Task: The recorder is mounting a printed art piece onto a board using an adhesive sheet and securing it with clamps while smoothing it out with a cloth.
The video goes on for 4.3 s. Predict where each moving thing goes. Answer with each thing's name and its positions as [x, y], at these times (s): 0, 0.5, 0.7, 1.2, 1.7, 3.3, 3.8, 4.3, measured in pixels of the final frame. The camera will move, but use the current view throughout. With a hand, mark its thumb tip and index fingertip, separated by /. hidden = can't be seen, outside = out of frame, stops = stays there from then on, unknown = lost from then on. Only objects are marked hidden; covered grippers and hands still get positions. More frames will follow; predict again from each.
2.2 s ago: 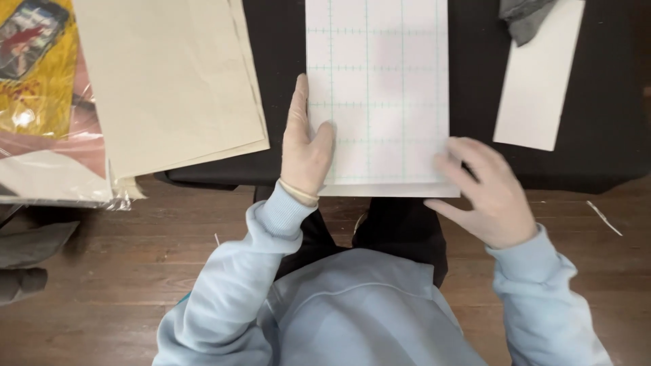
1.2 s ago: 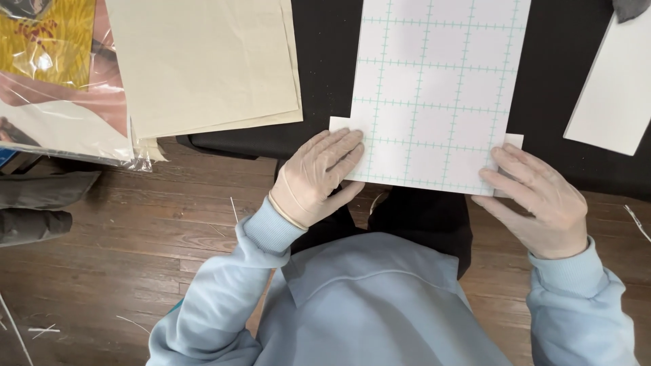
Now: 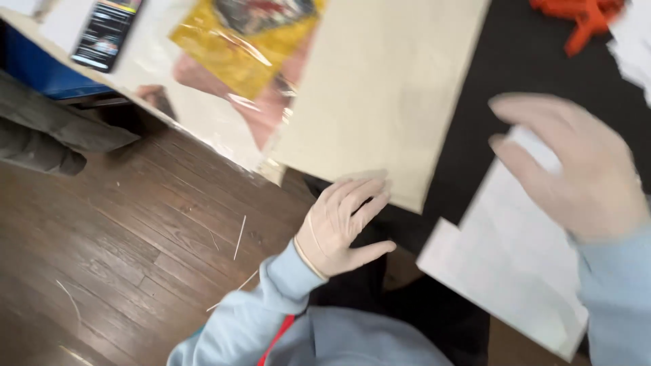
yellow art print of a cracked phone: [254, 25] [254, 25] [254, 25] [254, 25] [179, 55] hidden hidden outside
stack of beige paper sheets: [381, 91] [347, 102] [350, 111] [580, 233] stops
left hand: [392, 249]/[389, 194] [345, 226]/[361, 181] [342, 247]/[358, 185] [343, 250]/[348, 182] [342, 241]/[345, 173] [323, 178]/[283, 109] outside outside
right hand: [496, 149]/[500, 114] [372, 7]/outside outside outside outside unknown

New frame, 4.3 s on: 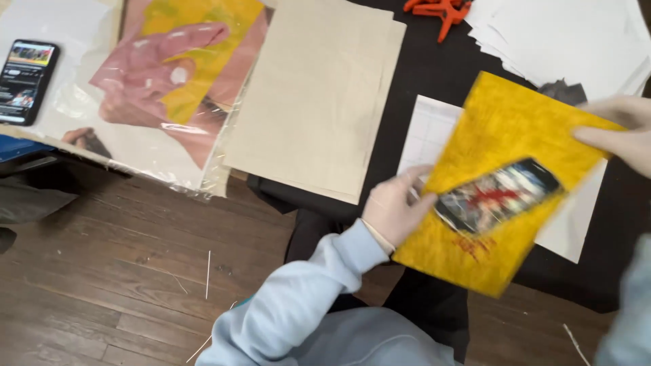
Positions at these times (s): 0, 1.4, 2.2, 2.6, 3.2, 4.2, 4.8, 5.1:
yellow art print of a cracked phone: [503, 185] [424, 166] [450, 179] [451, 180] [435, 178] [444, 186] stops
left hand: [436, 199]/[431, 169] [409, 247]/[426, 204] [409, 243]/[425, 205] [409, 243]/[424, 205] [410, 246]/[428, 209] [404, 247]/[427, 211] [398, 245]/[425, 212] [397, 244]/[422, 212]
right hand: [564, 133]/[565, 117] [504, 286]/[509, 253] [504, 277]/[509, 257] [504, 276]/[509, 257] [507, 277]/[513, 256] [506, 279]/[509, 260] stops

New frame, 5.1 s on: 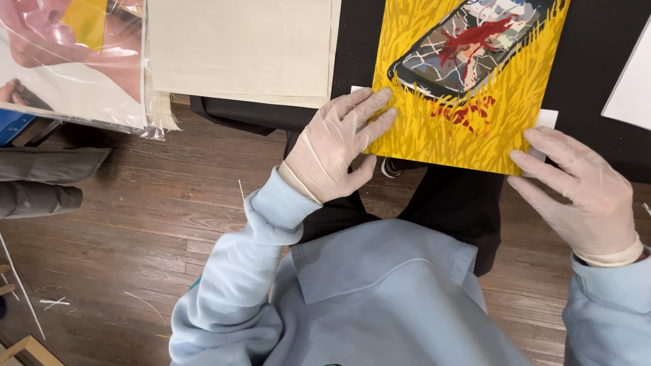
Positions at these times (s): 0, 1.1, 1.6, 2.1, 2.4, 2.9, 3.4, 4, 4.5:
yellow art print of a cracked phone: [466, 61] [458, 48] [450, 43] [450, 45] [447, 42] [447, 33] [455, 18] [450, 16] [469, 4]
white card strip: [632, 81] [632, 81] [632, 81] [632, 81] [632, 81] [632, 81] [632, 81] outside [486, 164]
left hand: [369, 157]/[393, 108] [396, 148]/[388, 105] [403, 148]/[402, 89] [404, 148]/[405, 89] [401, 143]/[416, 86] [411, 125]/[408, 90] [411, 122]/[435, 72] [405, 117]/[430, 80] [405, 78]/[466, 49]
right hand: [517, 177]/[520, 154] [510, 174]/[513, 145] [504, 164]/[508, 141] [506, 161]/[508, 141] [504, 156]/[507, 135] [505, 155]/[507, 132] [514, 151]/[526, 121] [623, 141]/outside [541, 199]/[516, 153]

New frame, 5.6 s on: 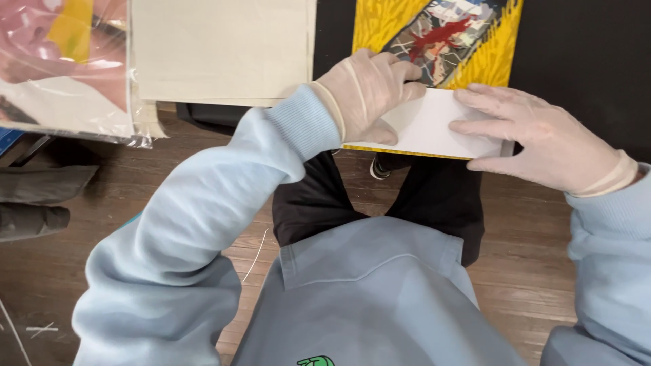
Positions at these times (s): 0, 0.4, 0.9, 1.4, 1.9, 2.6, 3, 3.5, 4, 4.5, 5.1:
yellow art print of a cracked phone: [437, 36] [437, 38] [440, 42] [433, 40] [444, 40] [445, 42] [433, 35] [394, 36] stops
white card strip: [427, 122] [438, 125] [443, 124] [452, 124] [436, 124] [440, 126] [437, 118] [423, 78] [452, 49] [354, 82] [316, 119]
left hand: [392, 139]/[419, 82] [391, 146]/[419, 82] [395, 145]/[423, 82] [393, 145]/[421, 80] [396, 142]/[425, 81] [397, 145]/[427, 82] [391, 141]/[419, 77] [384, 157]/[403, 83] [367, 143]/[401, 98] [369, 149]/[387, 119] [376, 155]/[384, 128]
right hand: [476, 170]/[456, 125] [476, 169]/[458, 128] [482, 170]/[463, 130] [483, 171]/[470, 123] [480, 168]/[467, 127] [480, 171]/[467, 130] [474, 160]/[457, 120] [451, 151]/[438, 106] [410, 57]/[426, 5] [399, 38]/[407, 14] [407, 34]/outside

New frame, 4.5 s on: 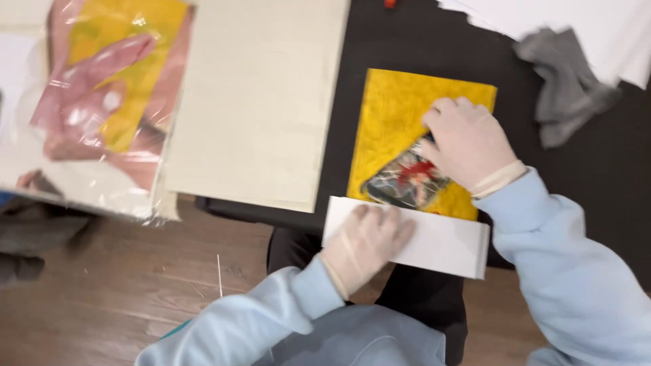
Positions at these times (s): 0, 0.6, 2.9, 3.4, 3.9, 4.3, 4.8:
white card strip: [409, 238] [405, 243] [391, 222] [395, 224] [403, 226] [420, 231] [423, 238]
orange spring clamp: [391, 3] [391, 3] outside [419, 122] [446, 239] [465, 322] [460, 287]
left hand: [390, 244]/[410, 219] [396, 248]/[404, 223] [378, 229]/[399, 203] [378, 228]/[397, 204] [385, 227]/[412, 205] [394, 229]/[428, 214] [401, 237]/[435, 222]
right hand: [422, 147]/[430, 127] [429, 144]/[407, 111] outside unknown

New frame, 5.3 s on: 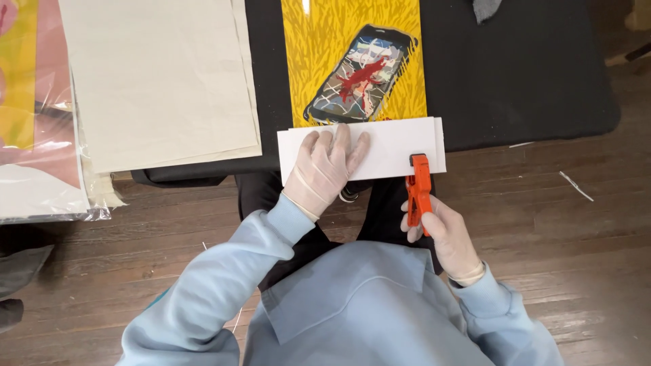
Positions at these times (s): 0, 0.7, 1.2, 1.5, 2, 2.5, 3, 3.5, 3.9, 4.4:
white card strip: [361, 150] [345, 174] [346, 181] [351, 169] [368, 129] [391, 143] [393, 146] [396, 141] [380, 121] [341, 152]
orange spring clamp: [419, 191] [434, 183] stops
orange spring clamp: hidden hidden hidden hidden [453, 206] [372, 215] [365, 195] [367, 193] [338, 175] [338, 175]
grey cloth: [486, 9] [486, 9] [486, 9] [486, 9] [486, 9] [486, 9] [486, 9] [486, 9] [486, 9] outside
left hand: [342, 157]/[365, 129] [353, 182]/[363, 148] [349, 190]/[355, 160] [349, 182]/[356, 147] [355, 161]/[357, 114] [338, 153]/[383, 130] [353, 146]/[384, 137] [347, 142]/[384, 128] [341, 135]/[364, 113] [312, 168]/[326, 134]
right hand: [423, 210]/[407, 209] outside unknown

